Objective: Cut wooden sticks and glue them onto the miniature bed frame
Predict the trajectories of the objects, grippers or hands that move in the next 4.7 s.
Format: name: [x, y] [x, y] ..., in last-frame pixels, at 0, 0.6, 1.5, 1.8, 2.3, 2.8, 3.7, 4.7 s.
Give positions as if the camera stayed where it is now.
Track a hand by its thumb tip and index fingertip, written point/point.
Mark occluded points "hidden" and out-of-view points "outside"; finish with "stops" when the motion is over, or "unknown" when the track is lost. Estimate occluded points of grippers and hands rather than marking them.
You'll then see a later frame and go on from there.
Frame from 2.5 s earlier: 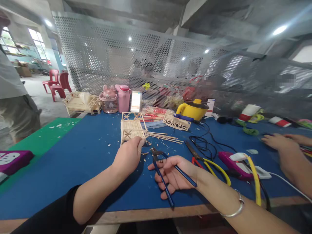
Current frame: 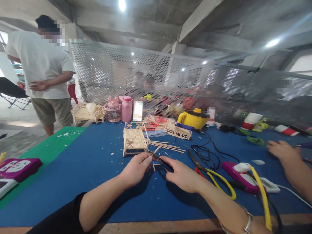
blue-handled cutting pliers: [161, 162] [162, 162] [160, 159] [159, 164] [174, 160] [160, 175] [180, 161] [165, 163]
thin wooden stick: [155, 152] [157, 154] [152, 151] [146, 149] [146, 147] [146, 146] [148, 150] [156, 155]
left hand: [154, 156]/[156, 162] [155, 158]/[158, 163] [151, 153]/[153, 161] [148, 153]/[148, 162] [148, 152]/[147, 162] [147, 148]/[147, 159] [151, 151]/[154, 151] [156, 158]/[157, 165]
right hand: [168, 173]/[155, 162] [171, 175]/[158, 162] [165, 168]/[160, 150] [161, 176]/[151, 167] [173, 170]/[157, 158] [170, 178]/[149, 177] [181, 161]/[162, 151] [169, 174]/[158, 163]

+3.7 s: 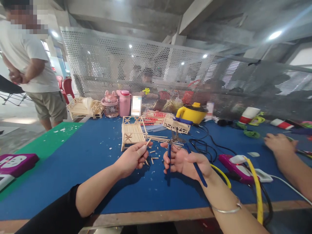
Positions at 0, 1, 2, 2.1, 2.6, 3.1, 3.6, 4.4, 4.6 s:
blue-handled cutting pliers: [178, 155] [164, 157] [158, 154] [161, 158] [161, 170] [163, 169] [162, 157] [160, 160] [159, 164]
thin wooden stick: [147, 144] [155, 149] [149, 145] [147, 148] [149, 148] [150, 147] [151, 147] [152, 149] [150, 151]
left hand: [150, 145]/[153, 145] [155, 152]/[155, 159] [149, 148]/[148, 158] [151, 150]/[149, 160] [145, 147]/[145, 148] [144, 146]/[146, 146] [155, 151]/[153, 157] [155, 152]/[149, 168] [154, 151]/[148, 169]
right hand: [180, 155]/[161, 145] [167, 167]/[157, 157] [163, 166]/[154, 156] [164, 168]/[152, 161] [165, 173]/[148, 174] [169, 173]/[151, 170] [168, 169]/[155, 154] [166, 171]/[150, 162] [164, 172]/[149, 158]

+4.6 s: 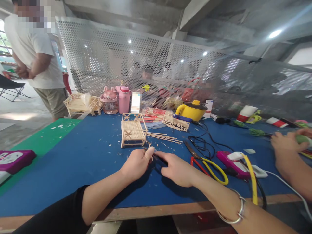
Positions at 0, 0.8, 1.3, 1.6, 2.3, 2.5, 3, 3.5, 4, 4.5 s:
blue-handled cutting pliers: [159, 161] [162, 159] [160, 161] [160, 161] [161, 159] [164, 154] [164, 166] [175, 150] [175, 143] [175, 138]
thin wooden stick: [150, 148] [154, 149] [151, 149] [151, 148] [152, 146] [149, 144] [147, 141] [145, 138] [147, 148] [149, 159]
left hand: [154, 147]/[148, 165] [156, 153]/[150, 166] [154, 147]/[146, 164] [155, 148]/[147, 165] [155, 147]/[148, 164] [152, 143]/[146, 161] [142, 151]/[144, 148] [145, 138]/[145, 137] [149, 138]/[149, 141] [162, 162]/[159, 150]
right hand: [164, 168]/[149, 154] [169, 170]/[153, 157] [165, 169]/[149, 156] [163, 167]/[153, 152] [163, 169]/[155, 153] [165, 167]/[152, 156] [169, 172]/[152, 171] [172, 153]/[160, 151] [166, 129]/[170, 129] [154, 160]/[156, 170]

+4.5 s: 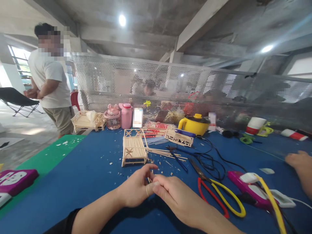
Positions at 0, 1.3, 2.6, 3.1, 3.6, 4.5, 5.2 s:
thin wooden stick: [149, 181] hidden hidden [172, 227] [195, 225] [178, 160] [175, 158]
left hand: [162, 186]/[159, 170] [162, 200]/[167, 199] [148, 171]/[151, 166] [173, 215]/[166, 199] [172, 226]/[171, 225] [167, 163]/[165, 158] [166, 161]/[162, 154]
right hand: [154, 183]/[156, 194] [181, 229]/[177, 224] [175, 194]/[171, 194] [185, 208]/[185, 206] [196, 173]/[192, 173] [197, 144]/[192, 145] [195, 147]/[191, 148]

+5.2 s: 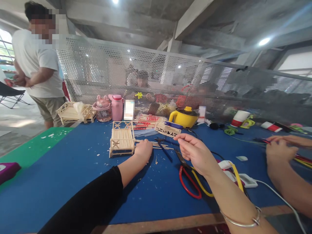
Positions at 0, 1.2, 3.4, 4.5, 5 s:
thin wooden stick: [160, 148] [149, 152] stops
blue hot glue gun: [174, 125] [174, 125] [174, 125] [174, 124] [173, 119]
left hand: [152, 152]/[150, 145] [170, 213]/[161, 204] unknown
right hand: [177, 138]/[174, 139] [191, 156]/[181, 161] [152, 153]/[150, 151] [180, 125]/[181, 115] [173, 120]/[173, 119]

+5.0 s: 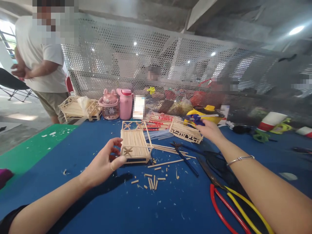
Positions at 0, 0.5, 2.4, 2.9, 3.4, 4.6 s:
blue hot glue gun: [196, 121] [199, 150] [189, 146] [185, 149] [184, 151] [185, 152]
left hand: [125, 155]/[124, 142] [128, 162]/[128, 143] [125, 156]/[129, 147] [125, 157]/[125, 145] [127, 152]/[127, 145] [127, 150]/[129, 149]
right hand: [196, 122]/[195, 121] [190, 156]/[185, 154] [185, 158]/[182, 156] [181, 161]/[180, 159] [180, 161]/[179, 163] [181, 157]/[175, 158]

